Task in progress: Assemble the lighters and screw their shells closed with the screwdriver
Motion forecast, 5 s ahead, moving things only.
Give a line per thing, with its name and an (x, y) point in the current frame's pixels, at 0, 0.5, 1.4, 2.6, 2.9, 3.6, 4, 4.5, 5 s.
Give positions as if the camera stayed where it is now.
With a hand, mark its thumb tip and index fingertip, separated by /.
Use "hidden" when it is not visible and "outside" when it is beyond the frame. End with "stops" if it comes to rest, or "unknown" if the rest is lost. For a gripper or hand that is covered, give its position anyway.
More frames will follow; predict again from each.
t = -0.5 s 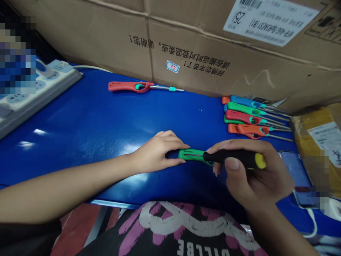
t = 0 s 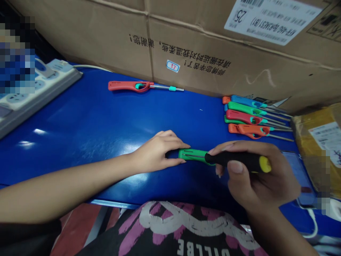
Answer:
green utility lighter: (198, 156) (199, 155) (198, 155) (199, 157) (200, 157) (201, 158) (183, 154) (194, 156) (204, 154)
black and yellow screwdriver: (237, 161) (239, 161) (235, 162) (201, 145) (202, 138) (207, 140) (203, 146) (198, 140) (196, 149)
left hand: (185, 163)/(192, 149) (185, 161)/(183, 155) (185, 161)/(183, 153) (185, 162)/(189, 150) stops
right hand: (221, 162)/(226, 150) (226, 163)/(229, 149) (218, 164)/(224, 150) (205, 154)/(189, 132) (202, 144)/(196, 122) (200, 143)/(191, 128) (196, 154)/(187, 133) (198, 149)/(178, 127) (193, 156)/(184, 141)

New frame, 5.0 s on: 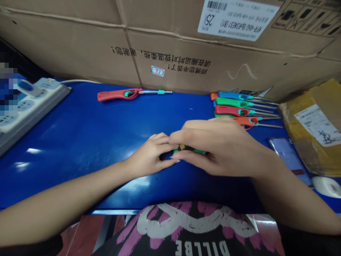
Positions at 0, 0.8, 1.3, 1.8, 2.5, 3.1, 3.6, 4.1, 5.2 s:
green utility lighter: (197, 151) (177, 154) (190, 155) (178, 155) (186, 155) (191, 155) (193, 155) (180, 156) (178, 155)
right hand: (179, 154)/(172, 142) (183, 150)/(185, 145) (190, 151)/(170, 138) (184, 152)/(173, 141) (187, 151)/(170, 137) (189, 150)/(170, 136) (197, 146)/(167, 137) (193, 151)/(166, 143) (187, 154)/(182, 146)

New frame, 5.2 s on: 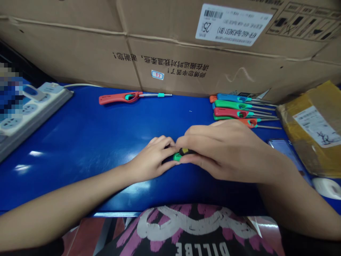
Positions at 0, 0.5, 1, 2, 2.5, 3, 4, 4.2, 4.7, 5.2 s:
green utility lighter: (178, 157) (177, 157) (177, 158) (178, 158) (177, 157) (179, 159) (194, 154) (196, 152) (197, 138) (244, 99)
black and yellow screwdriver: (184, 151) (185, 153) (184, 154) (181, 156) (190, 143) (183, 142) (194, 146) (204, 135) (205, 130) (219, 125)
right hand: (186, 156)/(181, 148) (183, 159)/(178, 153) (180, 164)/(177, 154) (178, 160)/(174, 150) (187, 151)/(176, 150) (185, 159)/(161, 146) (200, 149)/(189, 144) (223, 122)/(218, 120) (224, 132)/(219, 130) (227, 124)/(219, 122)

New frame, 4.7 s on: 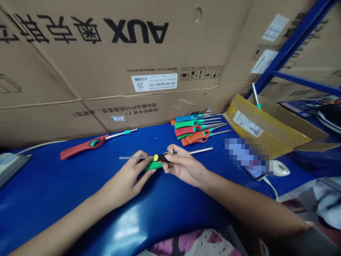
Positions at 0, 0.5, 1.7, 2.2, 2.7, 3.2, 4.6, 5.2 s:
green utility lighter: (157, 165) (188, 121) stops
black and yellow screwdriver: (156, 158) (171, 148) (170, 148) (172, 151) (166, 153) (170, 154) (150, 171) (150, 171)
red lighter shell half: (84, 147) (84, 147) (84, 147) (78, 149) (91, 145) (133, 176) (145, 182) (140, 181)
metal lighter nozzle with wired igniter: (123, 133) (123, 133) (123, 133) (127, 132) (122, 134) (162, 173) hidden (196, 179)
teal lighter trigger: hidden hidden hidden hidden hidden hidden (158, 184) (156, 175)
left hand: (154, 170)/(158, 164) (174, 127)/(176, 121) (178, 120)/(176, 117) (126, 137)/(126, 135) (105, 141)/(105, 141) (141, 180)/(146, 172) (137, 188)/(143, 182) (134, 183)/(140, 181)
right hand: (167, 156)/(171, 153) (174, 147)/(172, 145) (172, 148)/(169, 145) (166, 149)/(166, 153) (162, 158)/(164, 160) (172, 156)/(168, 155) (158, 181)/(155, 179) (154, 179)/(158, 173)

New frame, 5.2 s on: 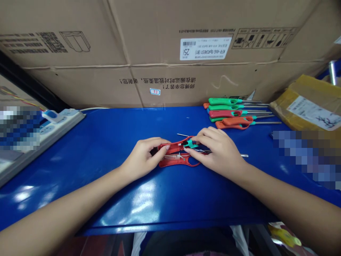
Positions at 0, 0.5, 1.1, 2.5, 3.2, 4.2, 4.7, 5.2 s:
red lighter shell half: (175, 146) (175, 148) (183, 159) (181, 160) (180, 157) (182, 152) (183, 144) (183, 144)
red lighter shell half: (178, 161) (177, 162) (186, 176) (186, 177) (186, 177) (184, 166) (184, 165) (186, 175)
metal lighter nozzle with wired igniter: (241, 155) (236, 153) hidden (239, 152) (243, 151) (221, 158) (218, 156) (218, 156)
teal lighter trigger: (191, 144) (196, 151) (193, 151) (196, 141) (196, 141) (196, 141) (196, 141) (196, 137)
clear lighter gas tank: (172, 156) (173, 158) hidden (173, 156) (169, 151) (173, 140) stops
left hand: (170, 147)/(173, 148) (170, 150)/(175, 150) (169, 171)/(179, 170) (176, 160)/(181, 154) (170, 154)/(175, 148) (173, 162)/(179, 152) (180, 176)/(177, 162) (176, 184)/(178, 176)
right hand: (188, 148)/(192, 144) (189, 152)/(191, 153) (194, 149)/(192, 151) (192, 154)/(193, 156) (193, 156)/(192, 155) (212, 160)/(214, 164) (209, 143)/(203, 141) (205, 136)/(205, 139)

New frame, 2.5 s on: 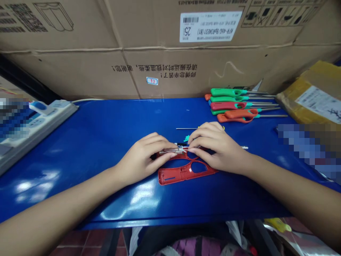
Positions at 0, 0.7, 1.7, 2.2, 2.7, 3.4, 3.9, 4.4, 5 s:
red lighter shell half: (178, 156) (178, 153) (181, 147) (181, 139) stops
red lighter shell half: (184, 173) (184, 173) (182, 161) (182, 160) (184, 170) (179, 156) stops
metal lighter nozzle with wired igniter: (243, 148) (247, 147) (221, 153) (218, 151) (218, 151) (229, 148) (222, 149) (225, 147) (216, 153)
teal lighter trigger: (188, 139) (188, 139) (188, 139) (188, 139) (196, 131) (200, 144) stops
clear lighter gas tank: (170, 151) (167, 145) (171, 134) stops
left hand: (174, 156)/(179, 149) (168, 148)/(173, 142) (171, 157)/(178, 147) (177, 172)/(175, 157) (174, 180)/(175, 171) (172, 165)/(175, 153) (172, 164)/(177, 153) (173, 163)/(177, 154) (180, 161)/(184, 150)
right hand: (191, 149)/(192, 151) (192, 151)/(191, 150) (212, 156)/(214, 160) (210, 137)/(203, 135) (205, 130)/(205, 133) (222, 151)/(222, 151) (214, 154)/(214, 154) (213, 153)/(215, 153) (204, 159)/(201, 157)

